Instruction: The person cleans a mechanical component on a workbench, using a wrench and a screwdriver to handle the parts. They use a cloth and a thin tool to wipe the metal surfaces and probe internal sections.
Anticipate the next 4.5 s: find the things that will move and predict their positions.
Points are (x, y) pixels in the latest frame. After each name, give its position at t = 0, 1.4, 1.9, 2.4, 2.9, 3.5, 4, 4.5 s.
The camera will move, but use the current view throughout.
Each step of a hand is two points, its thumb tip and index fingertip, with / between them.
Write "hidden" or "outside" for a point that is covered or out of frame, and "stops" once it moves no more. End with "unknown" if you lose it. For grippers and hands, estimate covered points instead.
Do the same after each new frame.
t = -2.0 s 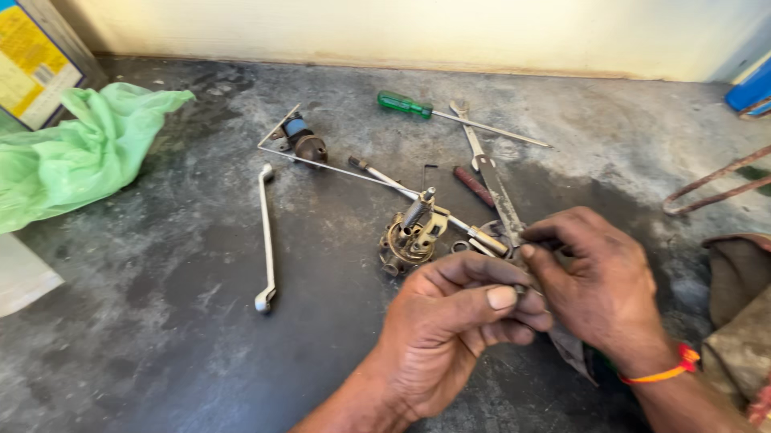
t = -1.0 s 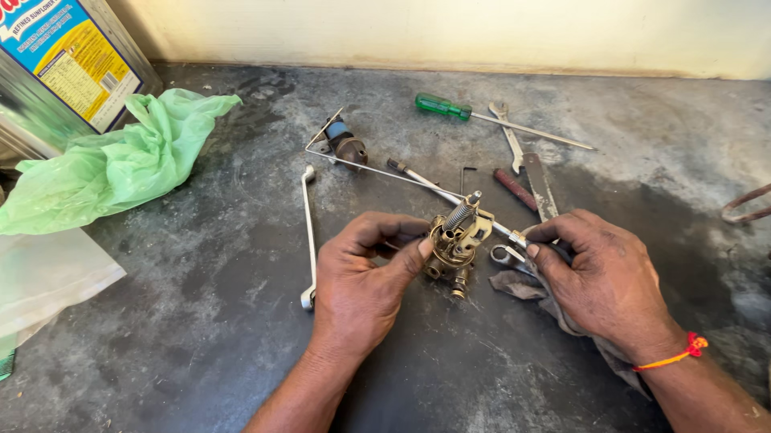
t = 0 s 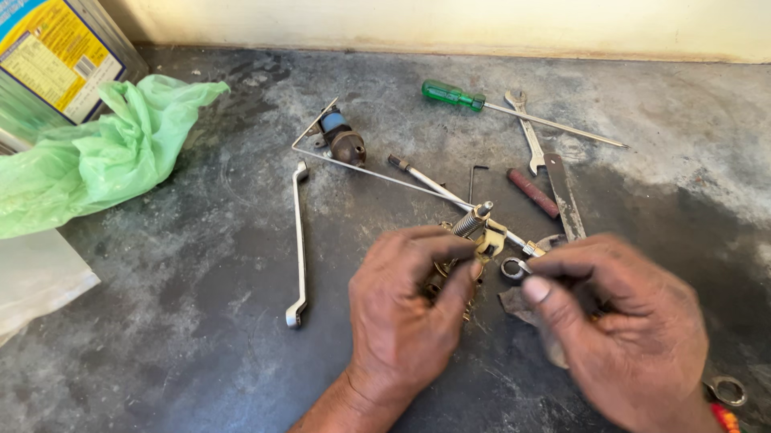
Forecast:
metal valve assembly with spring and bent wire rod: (475, 238) (475, 238) (475, 238) (469, 251) (473, 250) (479, 257) (480, 256) (476, 263)
small dark ring: hidden hidden hidden (514, 297) (524, 293) (476, 275) (471, 273) hidden
left hand: (474, 265)/(466, 249) (315, 197)/(336, 182) (406, 249)/(405, 201) (456, 322)/(432, 235) (467, 322)/(454, 226) (460, 322)/(459, 231) (462, 318)/(461, 231) (463, 317)/(465, 232)
right hand: (525, 282)/(526, 263) outside (480, 328)/(454, 312) (538, 308)/(519, 284) (538, 306)/(528, 276) (484, 286)/(487, 264) (478, 284)/(483, 265) (483, 286)/(490, 267)

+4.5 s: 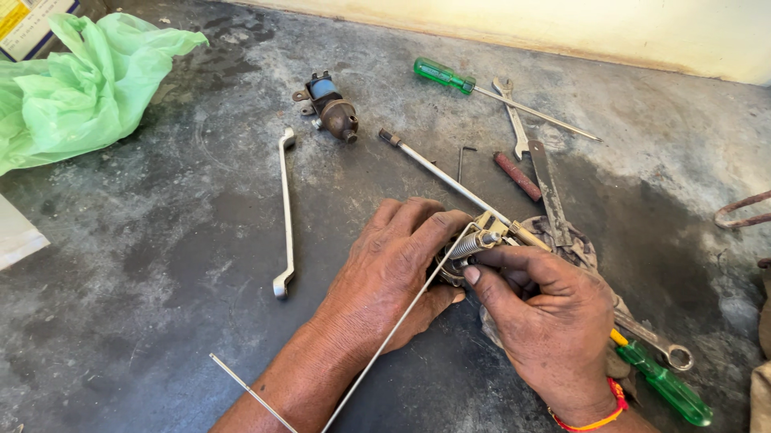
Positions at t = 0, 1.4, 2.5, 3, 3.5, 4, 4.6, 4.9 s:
metal valve assembly with spring and bent wire rod: (465, 251) (478, 255) (484, 260) (461, 248) (467, 239) (458, 230) (466, 241) (485, 223)
small dark metal spring: hidden hidden hidden hidden hidden hidden (539, 174) (547, 242)
left hand: (456, 302)/(468, 217) (468, 293)/(479, 225) (466, 306)/(487, 228) (448, 303)/(451, 216) (437, 254)/(454, 209) (428, 252)/(443, 209) (453, 283)/(453, 209) (457, 275)/(442, 193)
right hand: (476, 273)/(483, 255) (472, 280)/(483, 267) (547, 266)/(552, 251) (526, 178)/(516, 159) (334, 23)/(295, 3) (337, 7)/outside (550, 174)/(559, 143) (560, 249)/(577, 214)

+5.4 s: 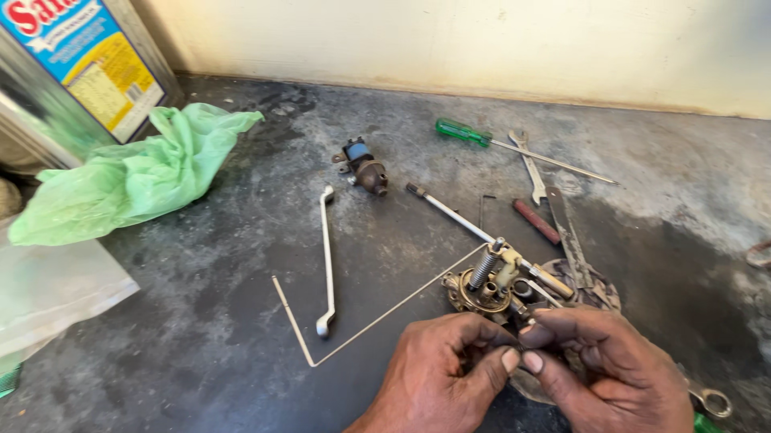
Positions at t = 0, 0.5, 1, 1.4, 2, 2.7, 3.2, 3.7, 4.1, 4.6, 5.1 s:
dirty gray rag: (536, 379) (536, 379) (536, 379) (536, 379) (536, 379) (536, 379) (536, 379) (536, 379) (536, 379) (604, 329) (555, 375)
small dark metal spring: (520, 349) (525, 353) (519, 347) (530, 311) (500, 279) hidden hidden hidden hidden hidden hidden
left hand: (508, 360)/(500, 349) (515, 359)/(508, 355) (515, 353)/(508, 357) (489, 327)/(478, 322) (501, 331)/(466, 257) (499, 328)/(474, 259) (498, 329)/(473, 261) (494, 329)/(476, 258) (498, 331)/(472, 261) (504, 328)/(466, 265) (497, 321)/(458, 261)
right hand: (535, 353)/(544, 311) (541, 358)/(540, 322) (536, 354)/(527, 332) (542, 320)/(539, 299) (508, 287)/(508, 268) (494, 300)/(495, 278) (496, 298)/(503, 276) (506, 306)/(494, 284) (538, 327)/(532, 299) (637, 297)/(616, 290) (539, 383)/(547, 376)

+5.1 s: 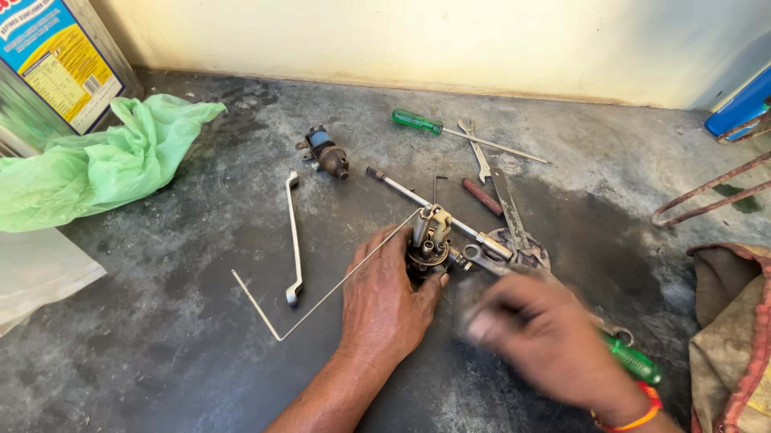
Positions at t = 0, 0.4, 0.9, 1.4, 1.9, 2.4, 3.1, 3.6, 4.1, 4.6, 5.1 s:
long metal tube with end fittings: (434, 208) (434, 210) (547, 137) (592, 203) (632, 230) (587, 254) (585, 280) (505, 298) (494, 347) (477, 348) (464, 348)
dirty gray rag: (488, 310) (552, 309) stops
rolled reddish sandpaper: (482, 197) (482, 197) (482, 197) (482, 197) (482, 197) (482, 197) (482, 197) (482, 197) (483, 194) (539, 228) (524, 268)
flat steel blade: (508, 214) (508, 214) (508, 214) (508, 214) (508, 214) (508, 214) (508, 214) (508, 214) (519, 213) (535, 211) (548, 209)
left hand: (442, 278)/(407, 227) (443, 280)/(407, 230) (439, 286)/(405, 224) (518, 313)/(482, 262) (550, 277)/(539, 253) (547, 274)/(545, 244) (556, 277)/(567, 262) (489, 234)/(526, 205) (502, 278)/(546, 284) (480, 275)/(504, 272) (475, 272)/(503, 270)
right hand: (480, 329)/(486, 323) (478, 235)/(487, 220) (539, 186)/(529, 182) (575, 239)/(566, 216) (612, 237)/(603, 235) (599, 245)/(583, 254) (603, 262)/(583, 286) (582, 234)/(585, 234) (490, 223)/(491, 205) (548, 230)/(540, 215) (547, 278)/(538, 256)

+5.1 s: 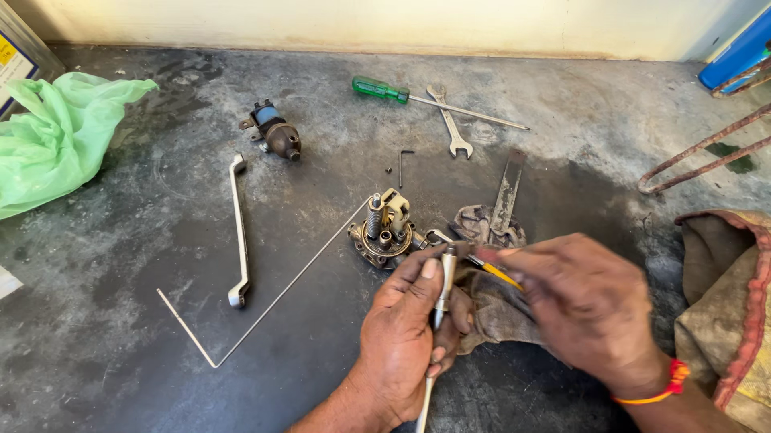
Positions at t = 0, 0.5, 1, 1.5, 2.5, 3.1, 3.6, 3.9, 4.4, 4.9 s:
rolled reddish sandpaper: (494, 255) (496, 239) (466, 259) (462, 254) (453, 259) (473, 256) (476, 248) (484, 235) (451, 264) (463, 264)
left hand: (437, 265)/(468, 260) (438, 263)/(463, 272) (440, 265)/(464, 278) (436, 259)/(467, 281) (435, 256)/(460, 275) (432, 256)/(461, 278) (441, 257)/(463, 280) (442, 258)/(462, 278) (437, 256)/(456, 275) (437, 256)/(463, 276)
right hand: (516, 268)/(503, 246) (512, 256)/(497, 232) (491, 264)/(483, 241) (495, 270)/(482, 245) (483, 269)/(474, 249) (489, 263)/(483, 244) (492, 264)/(488, 245) (501, 248)/(484, 226) (483, 267)/(472, 248) (482, 275)/(476, 253)

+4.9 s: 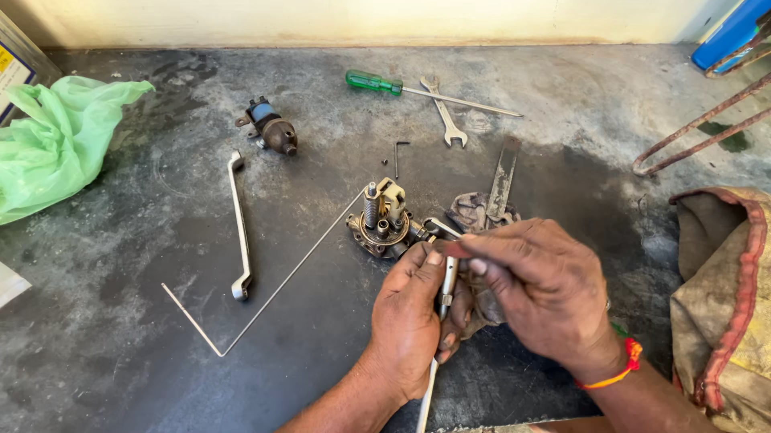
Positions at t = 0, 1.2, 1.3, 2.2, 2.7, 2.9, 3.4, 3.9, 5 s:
long metal tube with end fittings: (438, 339) (438, 334) (438, 334) (446, 345) (448, 347) (446, 346) (440, 345) (439, 345) (441, 372)
rolled reddish sandpaper: (460, 250) (514, 272) (508, 271) (517, 265) (527, 283) (513, 277) (500, 268) (500, 267) (474, 257)
left hand: (436, 246)/(462, 265) (476, 269)/(466, 254) (482, 272)/(469, 256) (500, 288)/(487, 288) (509, 293)/(504, 288) (503, 290)/(501, 290) (485, 281)/(484, 287) (487, 277)/(479, 289) (473, 283)/(485, 255)
right hand: (481, 263)/(474, 241) (516, 283)/(510, 256) (516, 282)/(513, 255) (520, 276)/(524, 214) (524, 279)/(546, 181) (512, 280)/(546, 178) (510, 275)/(500, 247) (497, 272)/(494, 264) (489, 282)/(475, 251)

